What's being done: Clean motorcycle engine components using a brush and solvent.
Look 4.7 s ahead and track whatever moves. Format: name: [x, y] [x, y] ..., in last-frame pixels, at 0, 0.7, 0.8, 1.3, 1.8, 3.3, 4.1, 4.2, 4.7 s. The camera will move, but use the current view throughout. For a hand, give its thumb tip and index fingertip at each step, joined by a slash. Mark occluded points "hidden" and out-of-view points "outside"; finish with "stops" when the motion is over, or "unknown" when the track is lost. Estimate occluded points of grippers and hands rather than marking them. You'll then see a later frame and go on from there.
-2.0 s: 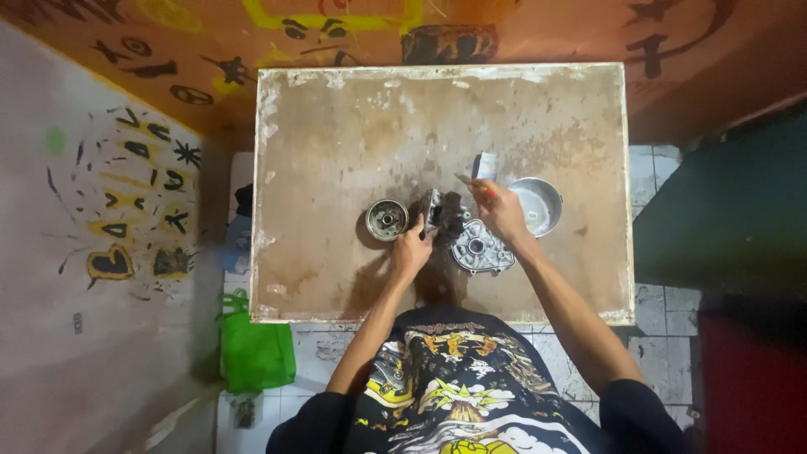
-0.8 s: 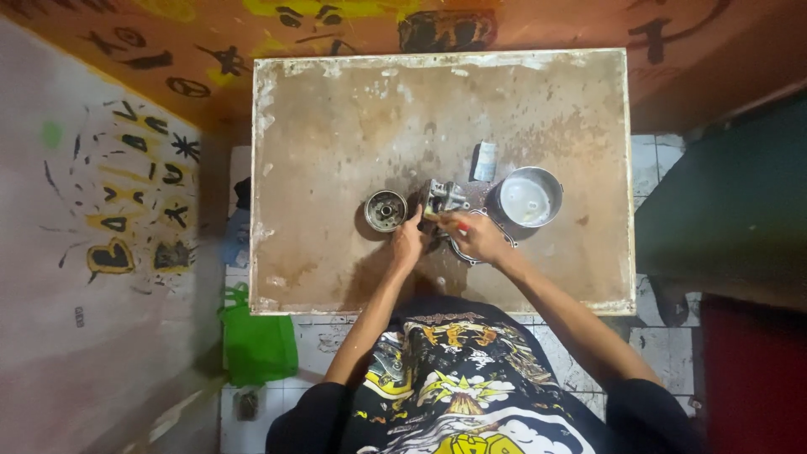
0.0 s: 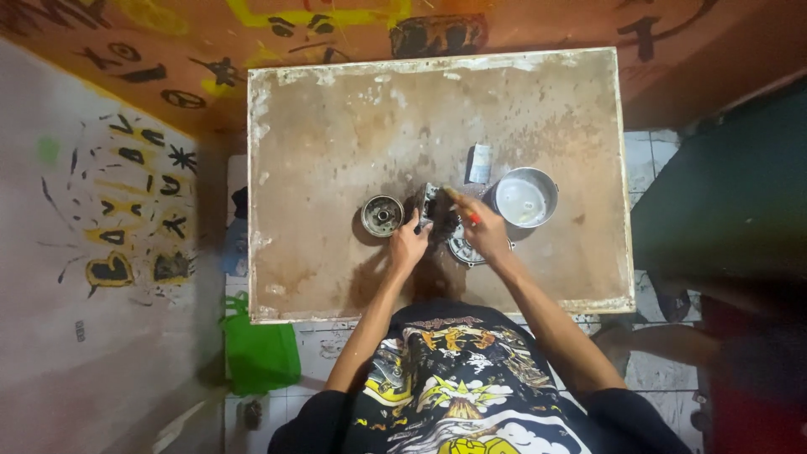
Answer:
wooden paintbrush with red tip: [462, 206] [447, 226] [467, 209] [471, 202] [453, 216] [437, 218] [427, 201] [423, 214] [434, 219]
right hand: [457, 208]/[459, 198] [453, 235]/[447, 225] [465, 212]/[465, 215] [474, 196]/[471, 199] [452, 213]/[453, 210] [436, 219]/[439, 214] [433, 208]/[425, 199] [431, 223]/[419, 217] [446, 228]/[434, 223]

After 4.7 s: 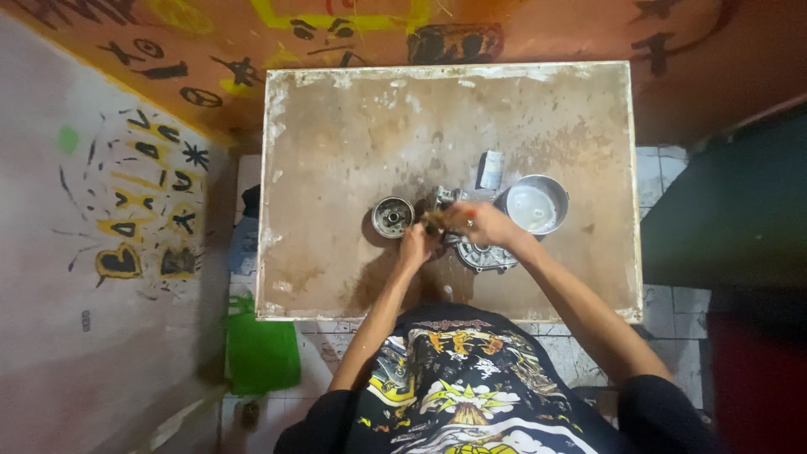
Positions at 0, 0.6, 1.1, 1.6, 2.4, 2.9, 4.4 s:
wooden paintbrush with red tip: [446, 221] [484, 206] [478, 221] [550, 209] [502, 214] [463, 219] [488, 199]
left hand: [438, 236]/[436, 226] [435, 219]/[427, 204] stops
right hand: [458, 231]/[446, 225] [485, 209]/[482, 204] [477, 231]/[475, 222] [547, 208]/[550, 204] [502, 214]/[499, 211] [476, 227]/[464, 219] [492, 208]/[483, 197]

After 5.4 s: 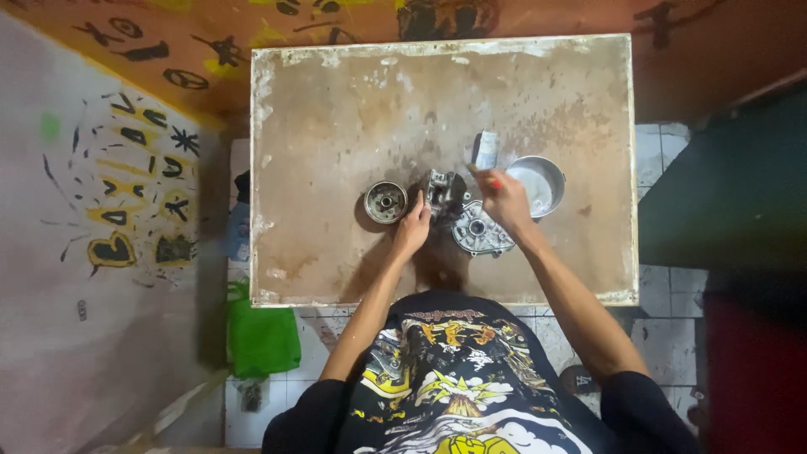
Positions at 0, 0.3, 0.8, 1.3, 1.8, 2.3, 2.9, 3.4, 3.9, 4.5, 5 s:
wooden paintbrush with red tip: [484, 178] [453, 217] [485, 194] [488, 190] [500, 187] [468, 215] [490, 195] [476, 212] [476, 207] [476, 199] [470, 195]
right hand: [483, 182]/[476, 175] [463, 228]/[458, 224] [492, 189]/[490, 190] [492, 187]/[490, 186] [500, 184]/[500, 183] [473, 218]/[468, 215] [488, 198]/[488, 191] [474, 220]/[474, 213] [474, 222]/[468, 207] [471, 209]/[467, 197] [462, 194]/[467, 189]

